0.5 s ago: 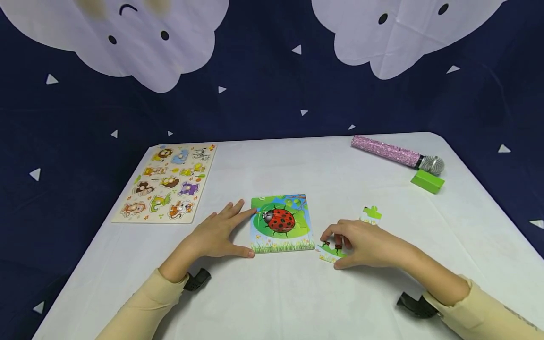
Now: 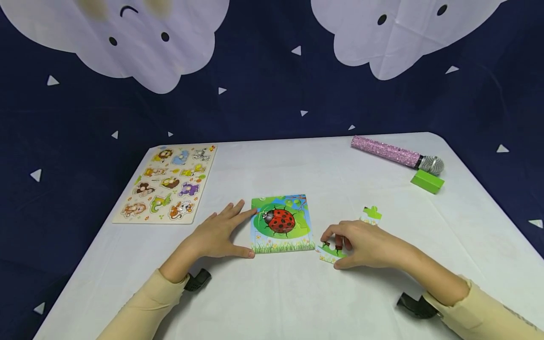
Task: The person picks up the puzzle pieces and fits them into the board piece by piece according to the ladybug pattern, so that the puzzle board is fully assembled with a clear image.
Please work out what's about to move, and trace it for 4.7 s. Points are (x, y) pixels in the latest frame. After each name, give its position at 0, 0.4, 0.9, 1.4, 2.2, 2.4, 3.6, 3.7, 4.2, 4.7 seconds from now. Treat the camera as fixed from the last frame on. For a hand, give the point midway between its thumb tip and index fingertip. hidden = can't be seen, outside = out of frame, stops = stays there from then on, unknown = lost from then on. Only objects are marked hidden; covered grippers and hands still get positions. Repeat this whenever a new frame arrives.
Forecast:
puzzle piece with black ladybug legs: (331, 253) (332, 253) (333, 249) (326, 243) (310, 238) (305, 237) (286, 238) (286, 238) (284, 239) (282, 240)
right hand: (331, 255) (333, 254) (333, 251) (328, 246) (311, 242) (305, 241) (287, 240) (287, 240) (284, 241) (283, 242)

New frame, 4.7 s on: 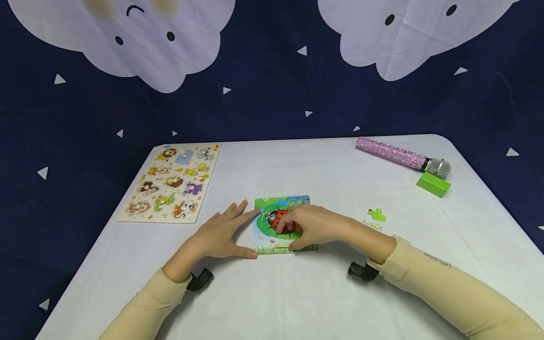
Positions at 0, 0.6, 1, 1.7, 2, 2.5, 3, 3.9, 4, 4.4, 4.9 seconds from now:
right hand: (286, 243) (286, 245) (286, 244) (285, 243) (285, 243) (286, 243) (294, 233) (336, 212) (342, 211) (360, 212) (369, 218)

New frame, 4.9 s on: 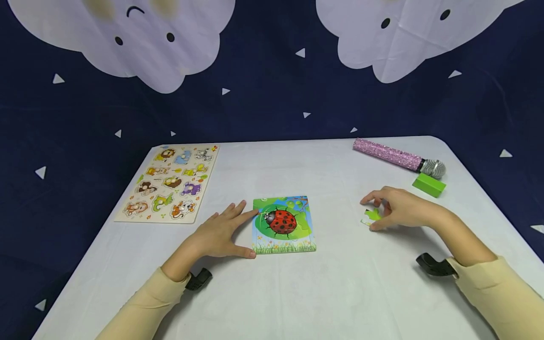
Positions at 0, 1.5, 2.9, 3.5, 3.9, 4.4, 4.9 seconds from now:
green and white puzzle piece: (371, 217) (372, 218) (323, 215) (310, 223) (303, 228) (299, 235) hidden
right hand: (367, 218) (370, 222) (324, 217) (311, 224) (303, 230) (300, 237) unknown

